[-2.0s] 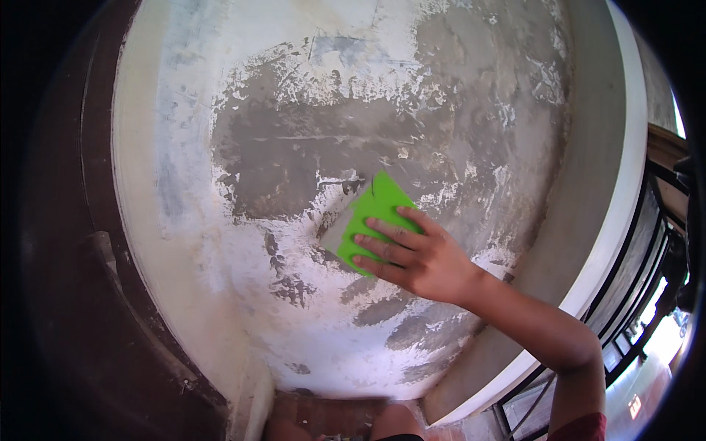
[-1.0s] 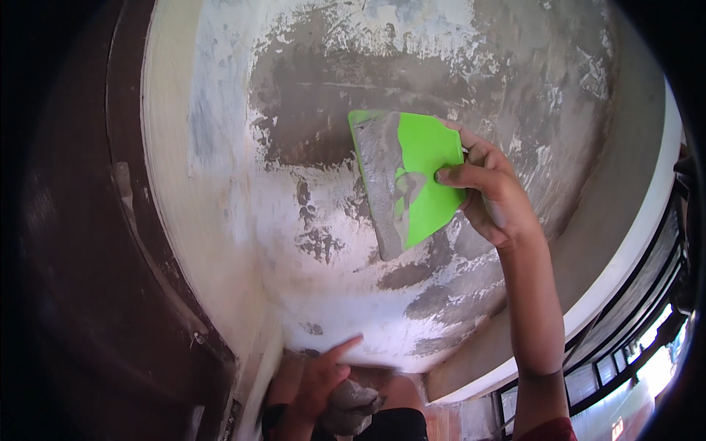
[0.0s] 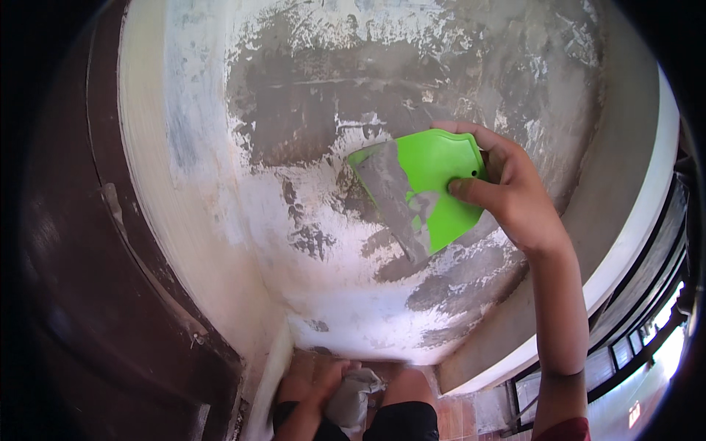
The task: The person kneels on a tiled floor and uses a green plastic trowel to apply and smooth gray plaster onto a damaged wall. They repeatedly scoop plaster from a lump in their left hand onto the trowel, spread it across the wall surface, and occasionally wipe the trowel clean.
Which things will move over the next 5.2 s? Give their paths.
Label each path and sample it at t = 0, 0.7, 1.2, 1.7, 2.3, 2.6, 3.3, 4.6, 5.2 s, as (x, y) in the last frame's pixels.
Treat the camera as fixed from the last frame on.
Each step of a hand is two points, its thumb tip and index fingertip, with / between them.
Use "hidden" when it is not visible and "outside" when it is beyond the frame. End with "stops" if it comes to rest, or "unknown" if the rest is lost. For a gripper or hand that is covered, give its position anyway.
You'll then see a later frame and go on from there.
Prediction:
green plastic trowel: (419, 190) (350, 87) (405, 149) (362, 117) (435, 177) (399, 132) (441, 188) (453, 174) (410, 111)
left hand: (355, 363)/(364, 368) (325, 393)/(344, 389) (327, 390)/(343, 387) (331, 388)/(335, 386) (339, 390)/(334, 388) (336, 386)/(331, 385) (334, 388)/(333, 379) (326, 386)/(336, 380) (327, 385)/(331, 388)
right hand: (453, 192)/(433, 135) (388, 120)/(343, 104) (423, 193)/(394, 173) (379, 165)/(350, 149) (445, 220)/(418, 194) (414, 180)/(388, 154) (447, 221)/(426, 192) (457, 211)/(437, 181) (422, 153)/(395, 128)

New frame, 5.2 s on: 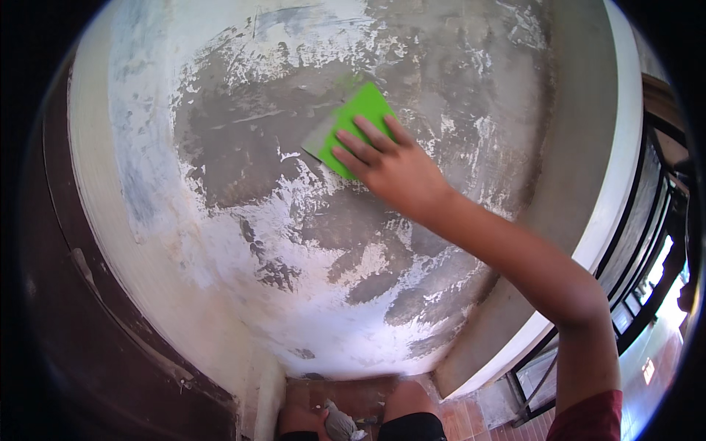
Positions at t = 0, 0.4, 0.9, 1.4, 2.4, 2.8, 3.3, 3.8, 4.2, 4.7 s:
green plastic trowel: (353, 131) (422, 218) (360, 135) (418, 208) (385, 162) (366, 143) (421, 198) (389, 169) (369, 314) (390, 417)
right hand: (371, 172)/(340, 151) (435, 250)/(408, 229) (380, 174)/(349, 154) (431, 242)/(405, 220) (402, 207)/(371, 186) (386, 184)/(357, 163) (437, 229)/(409, 207) (391, 204)/(374, 174) (402, 332)/(381, 305) (400, 421)/(396, 413)

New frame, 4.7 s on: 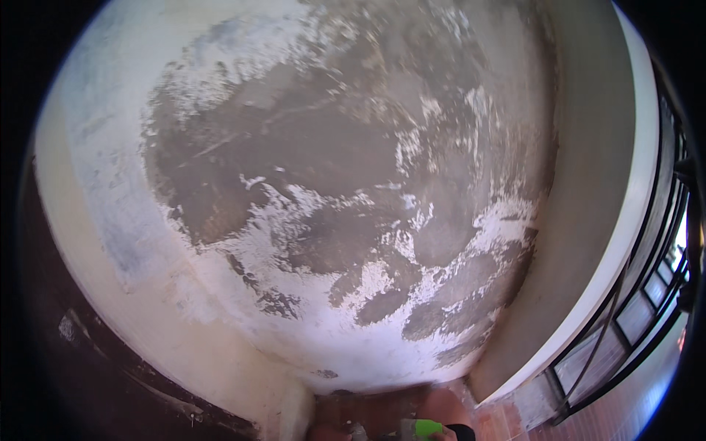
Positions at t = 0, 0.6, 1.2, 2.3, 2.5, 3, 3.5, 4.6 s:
green plastic trowel: (421, 429) (420, 422) (299, 117) (284, 135) (334, 142) (406, 252) (313, 182) (353, 321)
plastic bag of gray plaster: (357, 433) (359, 433) (361, 432) (360, 434) (363, 435) (361, 436) (363, 440) outside
left hand: (342, 433)/(346, 435) (351, 435)/(355, 436) (354, 432)/(358, 431) (348, 431)/(352, 427) (349, 431)/(356, 424) (351, 429)/(356, 423) (349, 431)/(353, 426) (343, 437)/(350, 428)
right hand: (431, 433)/(427, 425) (430, 429)/(426, 423) (354, 139)/(290, 142) (325, 163)/(278, 163) (372, 174)/(322, 167) (435, 271)/(386, 256) (331, 218)/(301, 192) (391, 344)/(368, 320)

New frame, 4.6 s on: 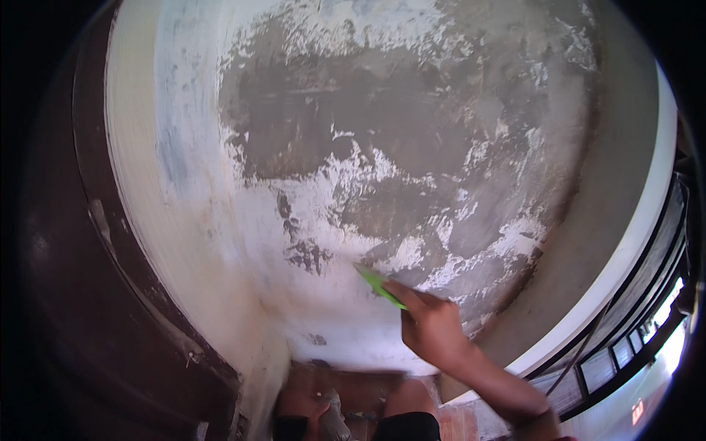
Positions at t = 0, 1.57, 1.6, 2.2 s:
green plastic trowel: (381, 287) (375, 417) (375, 417) (377, 429)
plastic bag of gray plaster: (333, 419) outside outside outside
left hand: (323, 405)/(331, 397) outside outside outside/(325, 440)
right hand: (409, 315)/(395, 288) (386, 409)/(380, 394) (386, 410)/(380, 395) (387, 421)/(377, 410)

